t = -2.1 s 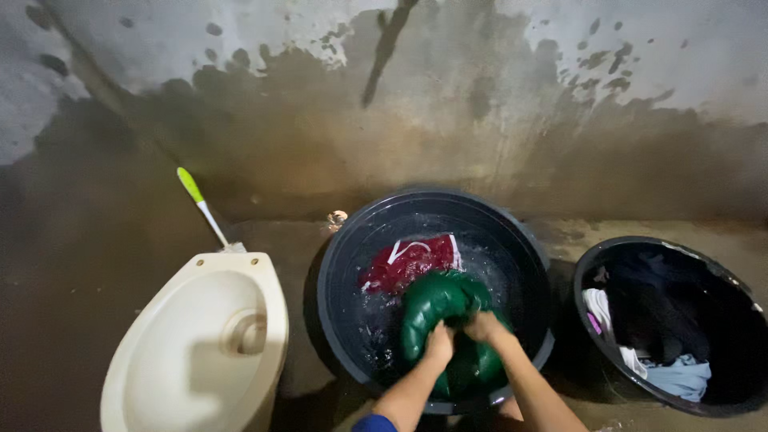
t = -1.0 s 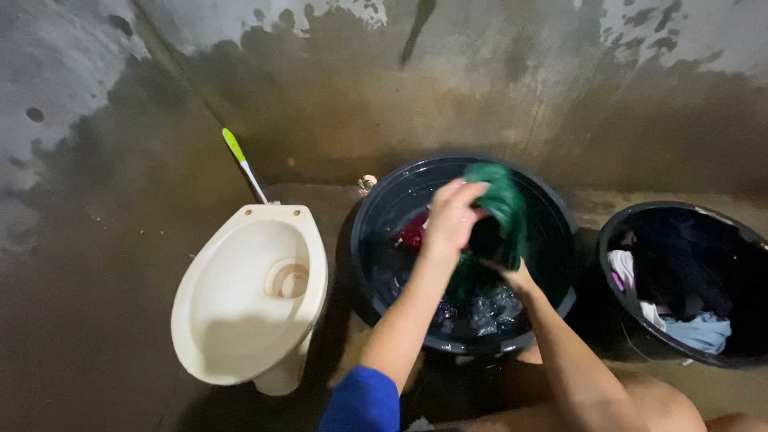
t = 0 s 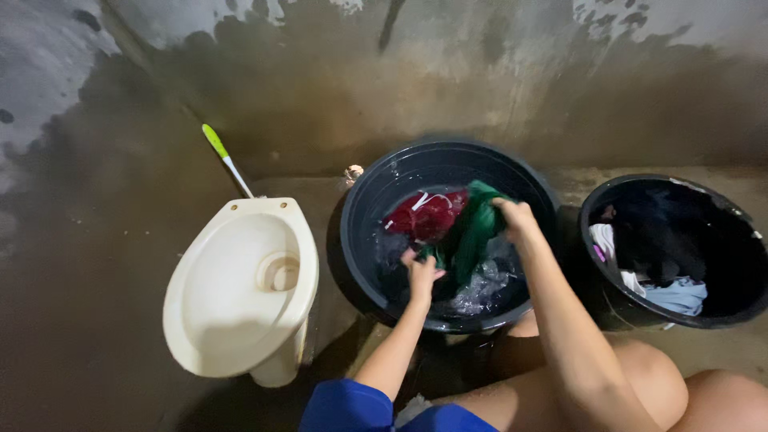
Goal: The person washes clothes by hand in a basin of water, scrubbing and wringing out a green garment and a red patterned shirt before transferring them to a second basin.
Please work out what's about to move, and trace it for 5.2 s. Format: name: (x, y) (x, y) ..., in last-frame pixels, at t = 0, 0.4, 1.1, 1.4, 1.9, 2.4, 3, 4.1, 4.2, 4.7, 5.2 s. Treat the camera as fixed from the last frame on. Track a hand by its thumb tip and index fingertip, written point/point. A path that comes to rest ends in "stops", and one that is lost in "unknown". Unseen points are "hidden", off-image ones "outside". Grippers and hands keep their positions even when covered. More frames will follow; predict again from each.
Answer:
green printed shirt: (473, 234) (467, 242) (470, 225) (483, 219) (476, 228) (479, 229) (494, 238) (501, 228) (498, 230) (496, 215) (499, 215)
left hand: (431, 250)/(422, 247) (460, 239)/(448, 244) (463, 184)/(467, 184) (465, 177)/(454, 176) (481, 193)/(461, 176) (455, 211)/(428, 181) (474, 203)/(478, 200) (494, 171)/(499, 173) (516, 169)/(517, 177) (475, 208)/(459, 192) (495, 208)/(497, 206)
right hand: (492, 201)/(495, 208) (482, 209)/(476, 206) (482, 200)/(495, 206) (506, 178)/(499, 189) (495, 190)/(487, 190) (506, 180)/(496, 188) (497, 231)/(537, 215) (545, 192)/(531, 192) (505, 225)/(508, 188) (525, 174)/(514, 175) (522, 180)/(500, 179)

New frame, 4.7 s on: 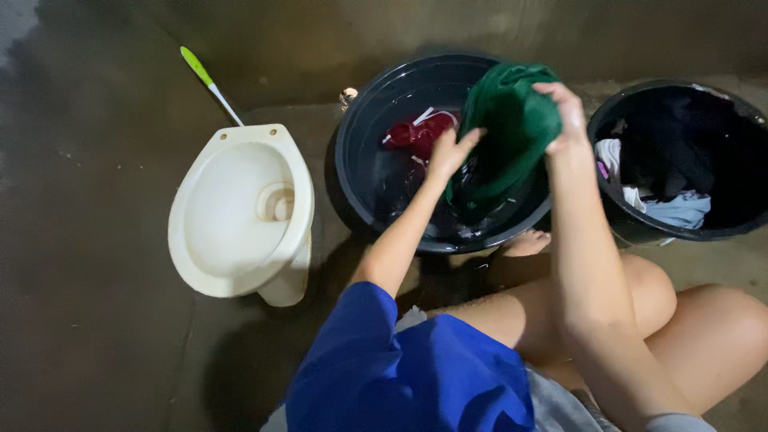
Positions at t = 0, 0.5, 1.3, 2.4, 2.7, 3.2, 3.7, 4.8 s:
green printed shirt: (504, 134) (507, 134) (475, 140) (502, 150) (499, 126) (489, 159) (488, 146) (470, 123)
left hand: (481, 128)/(464, 112) (504, 129)/(506, 128) (465, 116)/(471, 117) (492, 136)/(488, 136) (494, 111)/(495, 113) (478, 118)/(483, 138) (478, 75)/(459, 68) (413, 14)/(411, 6)
right hand: (539, 81)/(526, 84) (534, 85)/(509, 86) (510, 127)/(525, 130) (508, 154)/(512, 145) (492, 146)/(506, 130) (536, 97)/(495, 106) (523, 105)/(505, 107) (550, 140)/(564, 152)

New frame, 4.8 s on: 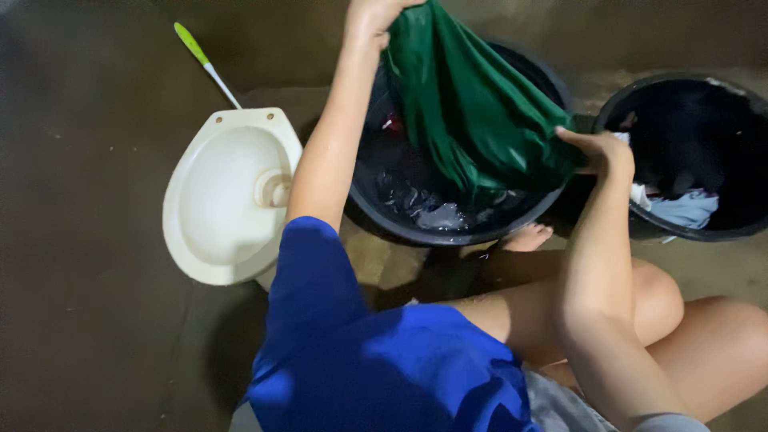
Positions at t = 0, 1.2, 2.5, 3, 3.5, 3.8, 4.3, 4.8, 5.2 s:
green printed shirt: (474, 110) (533, 125) (466, 184) (472, 186) (461, 149) (471, 145) (495, 141) (515, 129) (512, 120)
left hand: outside (479, 155)/(482, 156) (446, 236)/(448, 204) (452, 221)/(440, 203) (433, 103)/(430, 91) (433, 142)/(438, 149) (450, 108)/(471, 111) (462, 135)/(501, 135) (451, 104)/(473, 87)
right hand: (558, 131)/(572, 144) (572, 66)/(574, 54) (457, 233)/(470, 211) (476, 227)/(482, 217) (480, 156)/(477, 143) (483, 125)/(475, 113) (507, 109)/(496, 106) (571, 89)/(556, 56) (557, 98)/(548, 91)

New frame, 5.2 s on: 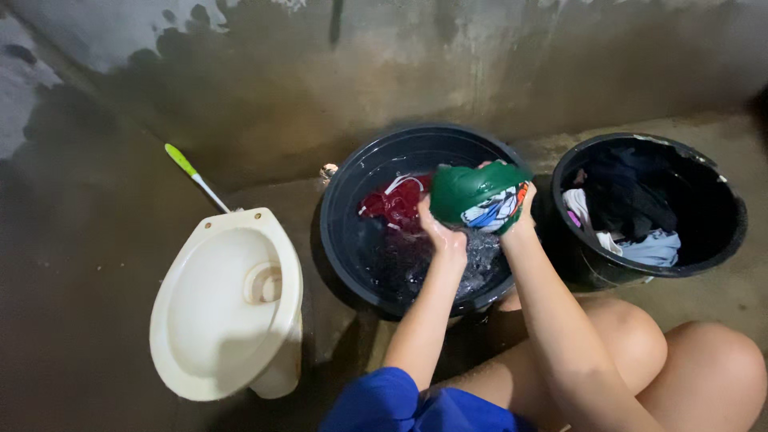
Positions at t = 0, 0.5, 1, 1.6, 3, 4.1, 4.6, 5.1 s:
green printed shirt: (480, 198) (499, 197) (512, 197) (640, 192) stops
black underwear: (386, 262) (386, 262) (386, 262) (386, 262) (439, 261) (460, 194) (461, 198) (478, 219)
left hand: (423, 191)/(440, 175) (515, 241)/(507, 240) (528, 259)/(526, 248) (620, 236)/(646, 184) (470, 225)/(461, 232) (410, 181)/(393, 178) (415, 158)/(411, 155) (449, 203)/(457, 209)
right hand: (514, 172)/(505, 168) (481, 184)/(484, 189) (511, 181)/(510, 179) (634, 223)/(698, 189) (480, 226)/(478, 240) (506, 183)/(507, 177) (489, 175)/(477, 181) (497, 179)/(493, 186)

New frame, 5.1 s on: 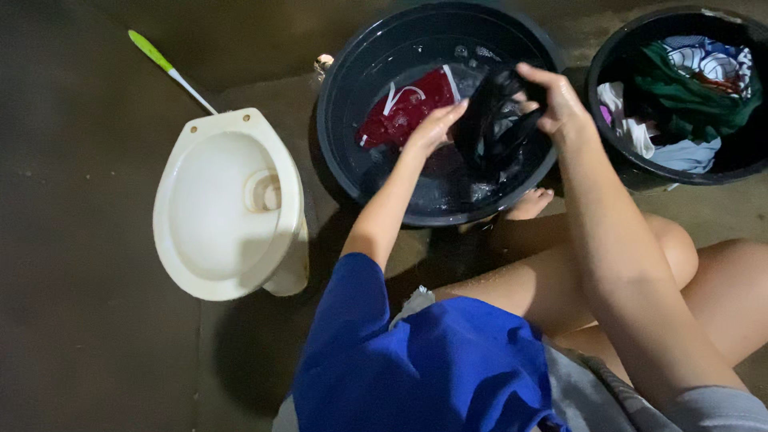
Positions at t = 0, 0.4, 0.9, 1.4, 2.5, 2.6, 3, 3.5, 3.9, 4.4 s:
black underwear: (494, 122) (509, 93) (485, 102) (467, 161) (488, 124) (484, 117) (463, 115) (467, 153) (461, 200) (454, 120)
left hand: (463, 103)/(472, 111) (448, 77)/(456, 74) (425, 51)/(428, 42) (445, 185)/(446, 177) (526, 97)/(498, 106) (498, 84)/(483, 95) (432, 86)/(428, 96) (434, 140)/(427, 137) (447, 216)/(446, 209) (425, 139)/(433, 141)
right hand: (522, 68)/(516, 78) (567, 42)/(561, 52) (563, 63)/(579, 57) (492, 191)/(489, 184) (500, 94)/(470, 116) (499, 100)/(477, 114) (501, 73)/(480, 88) (486, 139)/(500, 135) (486, 206)/(490, 197) (487, 40)/(480, 55)

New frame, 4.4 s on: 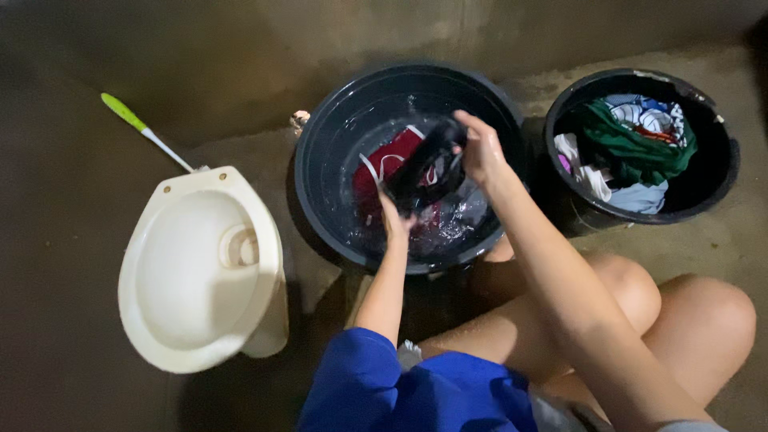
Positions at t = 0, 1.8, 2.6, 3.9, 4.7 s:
black underwear: (428, 170) (429, 205) (448, 152) (440, 209) (440, 196)
left hand: (402, 186)/(409, 187) (458, 227)/(455, 223) (430, 107)/(432, 100) (445, 217)/(435, 186) (445, 211)/(433, 185)
right hand: (455, 104)/(449, 116) (477, 228)/(474, 221) (475, 136)/(469, 133) (457, 232)/(464, 233) (462, 228)/(468, 218)

